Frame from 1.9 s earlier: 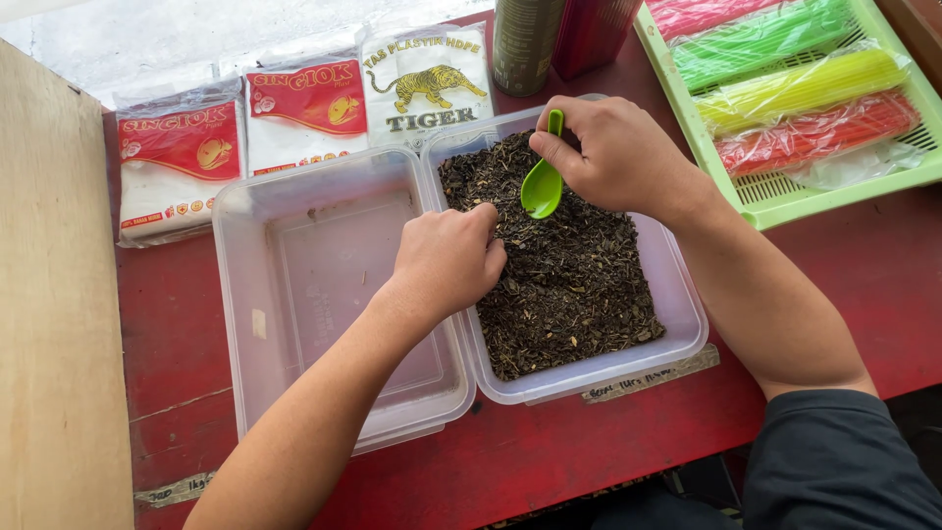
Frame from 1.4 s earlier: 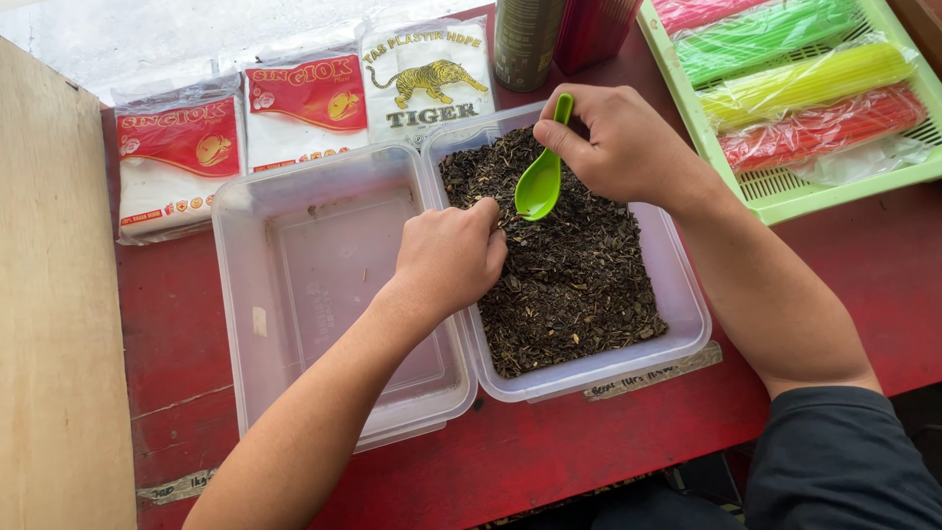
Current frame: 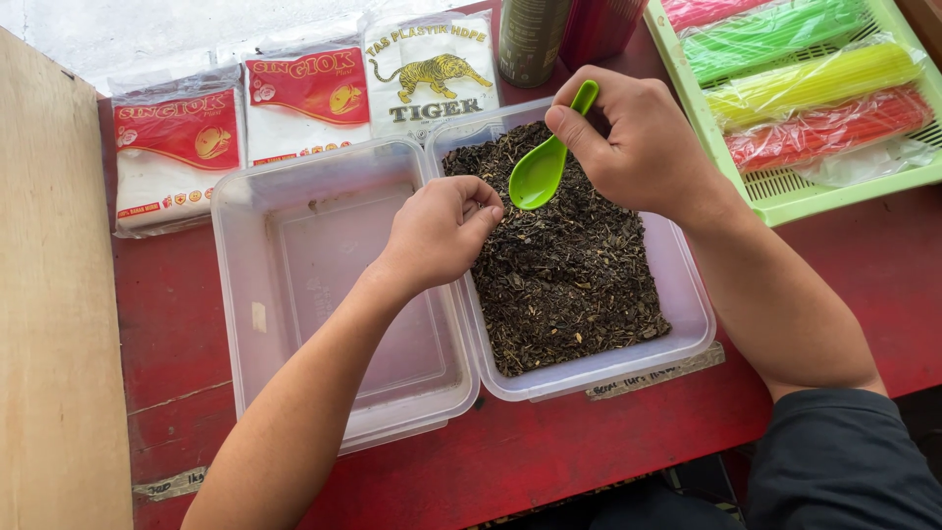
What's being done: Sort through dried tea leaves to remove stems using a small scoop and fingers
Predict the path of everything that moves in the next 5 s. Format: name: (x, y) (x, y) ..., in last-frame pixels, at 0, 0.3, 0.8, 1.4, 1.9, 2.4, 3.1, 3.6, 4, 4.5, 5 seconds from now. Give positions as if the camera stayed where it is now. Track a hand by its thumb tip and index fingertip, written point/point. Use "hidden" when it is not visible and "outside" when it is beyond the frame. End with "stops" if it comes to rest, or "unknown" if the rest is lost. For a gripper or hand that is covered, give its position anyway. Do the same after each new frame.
small green plastic scoop: (546, 158) (549, 152) (548, 154) (570, 148) (584, 180) (586, 171) (548, 125) (555, 124) (517, 152) (561, 118) (541, 165)
thin tea stem: (497, 215) (497, 216) (489, 214) (426, 264) hidden hidden hidden hidden hidden hidden hidden
left hand: (495, 210)/(498, 220) (483, 214)/(497, 220) (484, 221)/(494, 226) (368, 248)/(372, 252) (472, 230)/(457, 236) stops
right hand: (552, 112)/(556, 122) (555, 105)/(563, 118) (554, 108)/(560, 120) (569, 106)/(577, 113) (568, 138)/(588, 148) (561, 143)/(582, 148) (546, 125)/(548, 124) (562, 127)/(554, 126) (528, 165)/(517, 159) (563, 126)/(561, 114) (542, 154)/(547, 162)

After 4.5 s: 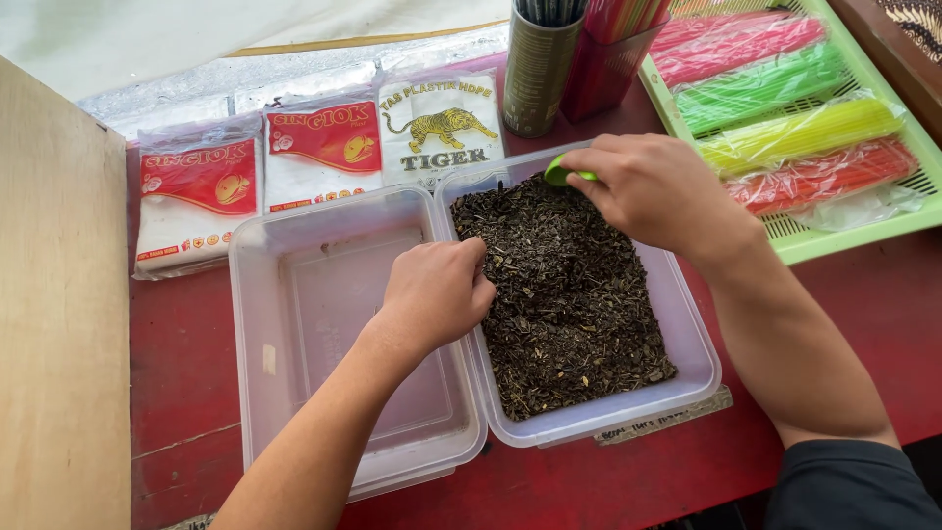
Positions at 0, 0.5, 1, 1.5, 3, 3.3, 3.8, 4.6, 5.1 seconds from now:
small green plastic scoop: (564, 172) (546, 218) (576, 177) (557, 198) (635, 201) (617, 215) (591, 215) (569, 219) (552, 203)
left hand: (475, 281)/(466, 281) (476, 280)/(467, 280) (476, 279)/(467, 279) (477, 277)/(466, 276) (479, 270)/(466, 276) (480, 268)/(466, 274) (479, 269)/(467, 274) (483, 265)/(469, 270) (491, 235)/(466, 270)
right hand: (566, 180)/(563, 168) (547, 209)/(551, 215) (575, 176)/(576, 166) (547, 193)/(572, 205) (625, 160)/(664, 174) (602, 173)/(634, 183) (585, 171)/(597, 185) (559, 183)/(572, 195) (555, 164)/(554, 181)

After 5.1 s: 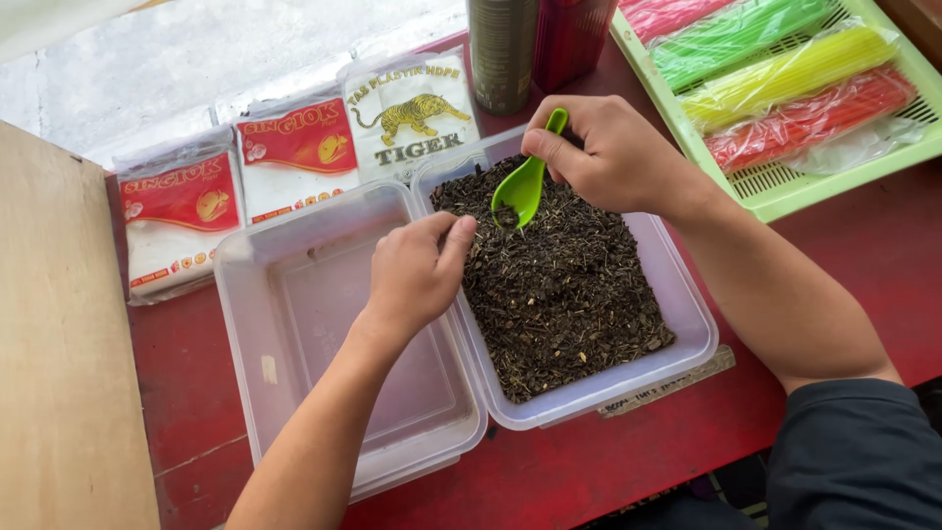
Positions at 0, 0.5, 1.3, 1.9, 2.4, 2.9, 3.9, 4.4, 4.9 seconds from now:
small green plastic scoop: (525, 180) (511, 199) (562, 180) (576, 176) (589, 176) (586, 178) (557, 168) (565, 197) (542, 182)
thin tea stem: (497, 221) (484, 229) (388, 278) hidden hidden hidden hidden hidden hidden
left hand: (470, 219)/(451, 258) (473, 227)/(470, 241) (371, 264)/(352, 284) (440, 228)/(414, 256) (441, 236)/(414, 221) (441, 244)/(411, 228) (439, 242)/(433, 238) stops
right hand: (523, 140)/(526, 157) (512, 160)/(517, 181) (560, 155)/(564, 148) (570, 143)/(581, 140) (574, 144)/(598, 142) (574, 154)/(586, 148) (558, 168)/(573, 171) (544, 158)/(579, 186) (530, 151)/(538, 147)

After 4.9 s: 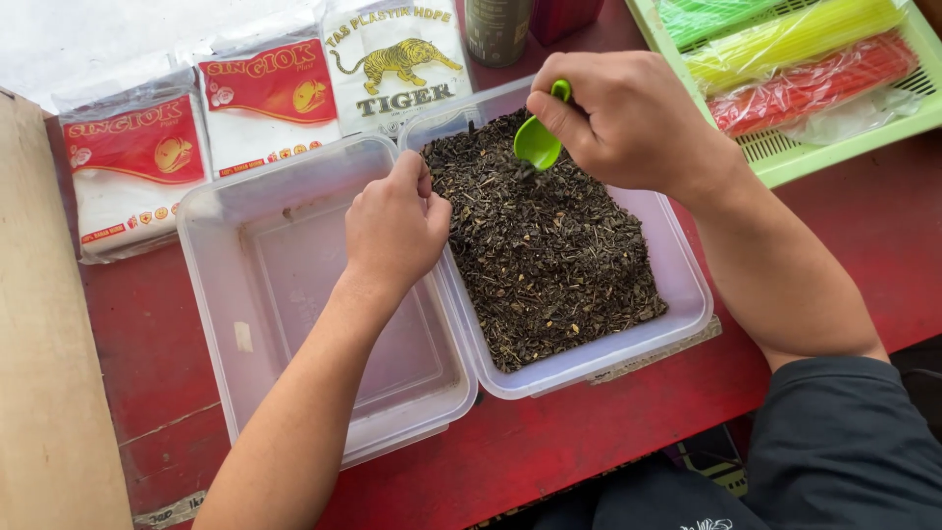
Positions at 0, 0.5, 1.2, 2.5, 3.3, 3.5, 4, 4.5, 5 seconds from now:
small green plastic scoop: (542, 135) (495, 131) (535, 163) (537, 168) (545, 155) (544, 159) (546, 173) (547, 176) (564, 158)
short pale tea stem: hidden hidden hidden (483, 201) (488, 194) (485, 187) (485, 180) (429, 194) (427, 271)
left hand: (427, 202)/(421, 195) (430, 202)/(426, 192) (444, 195)/(443, 186) (480, 206)/(477, 200) (478, 197)/(483, 202) (479, 191)/(479, 195) (472, 180)/(474, 196) (414, 196)/(410, 214) (408, 251)/(381, 274)
right hand: (531, 100)/(539, 96) (524, 133)/(507, 113) (577, 116)/(553, 133) (568, 133)/(554, 146) (579, 130)/(568, 136) (570, 162)/(554, 155) (574, 181)/(560, 169) (576, 183)/(562, 175) (586, 159)/(582, 156)

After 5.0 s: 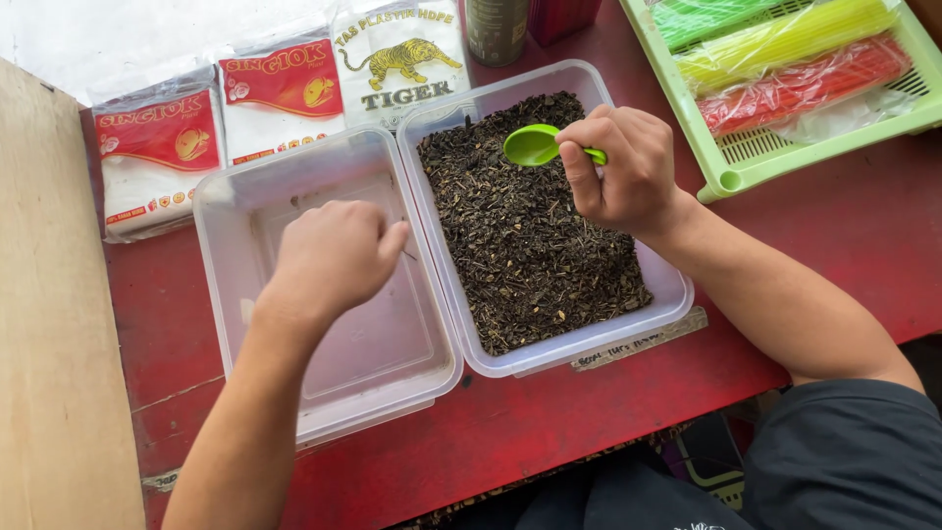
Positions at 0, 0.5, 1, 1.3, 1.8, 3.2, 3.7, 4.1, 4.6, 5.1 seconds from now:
small green plastic scoop: (543, 146) (573, 166) (572, 188) (566, 188) (568, 175) (572, 152) (562, 182) (560, 191) (565, 184) (557, 188)
short pale tea stem: (419, 255) (416, 324) stops
left hand: (399, 233)/(375, 256) (456, 198)/(430, 225) (458, 199)/(435, 223) (456, 195)/(431, 222) (458, 196)/(435, 223) (458, 201)/(435, 226) (465, 210)/(442, 227) (465, 209)/(443, 226) (468, 204)/(451, 225) (469, 208)/(452, 221)
right hand: (562, 147)/(562, 145) (566, 124)/(580, 138) (550, 153)/(564, 167) (547, 151)/(558, 169) (560, 122)/(580, 143) (577, 127)/(584, 130) (567, 164)/(573, 173) (566, 163)/(566, 177) (579, 155)/(576, 168) (573, 155)/(561, 171)

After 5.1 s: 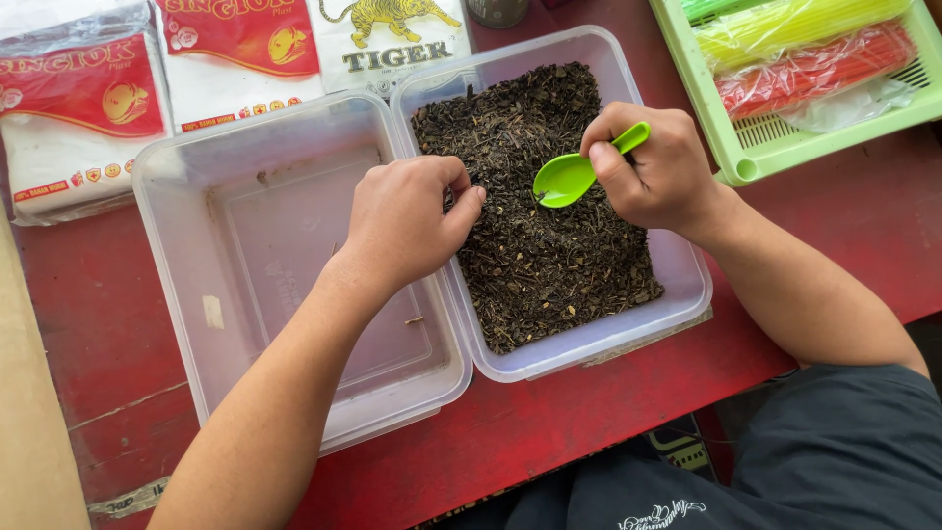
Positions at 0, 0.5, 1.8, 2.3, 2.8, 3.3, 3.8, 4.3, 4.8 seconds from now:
small green plastic scoop: (578, 172) (578, 167) (551, 166) (557, 161) (571, 153) (571, 154) (570, 123) (583, 122) (585, 151)
thin tea stem: (542, 196) (532, 199) (490, 198) (473, 177) (495, 177) (413, 214) hidden hidden hidden
left hand: (479, 193)/(458, 206) (483, 188)/(463, 202) (484, 202)/(482, 212) (466, 179)/(470, 193) (483, 190)/(480, 193) (377, 225)/(355, 259) (465, 203)/(454, 207) (468, 196)/(451, 197) (461, 200)/(450, 201)
right hand: (598, 136)/(584, 153) (597, 127)/(580, 139) (569, 143)/(551, 145) (577, 148)/(561, 145) (589, 140)/(570, 136) (595, 137)/(577, 135) (583, 122)/(582, 111) (588, 119)/(590, 115) (600, 136)/(588, 136)

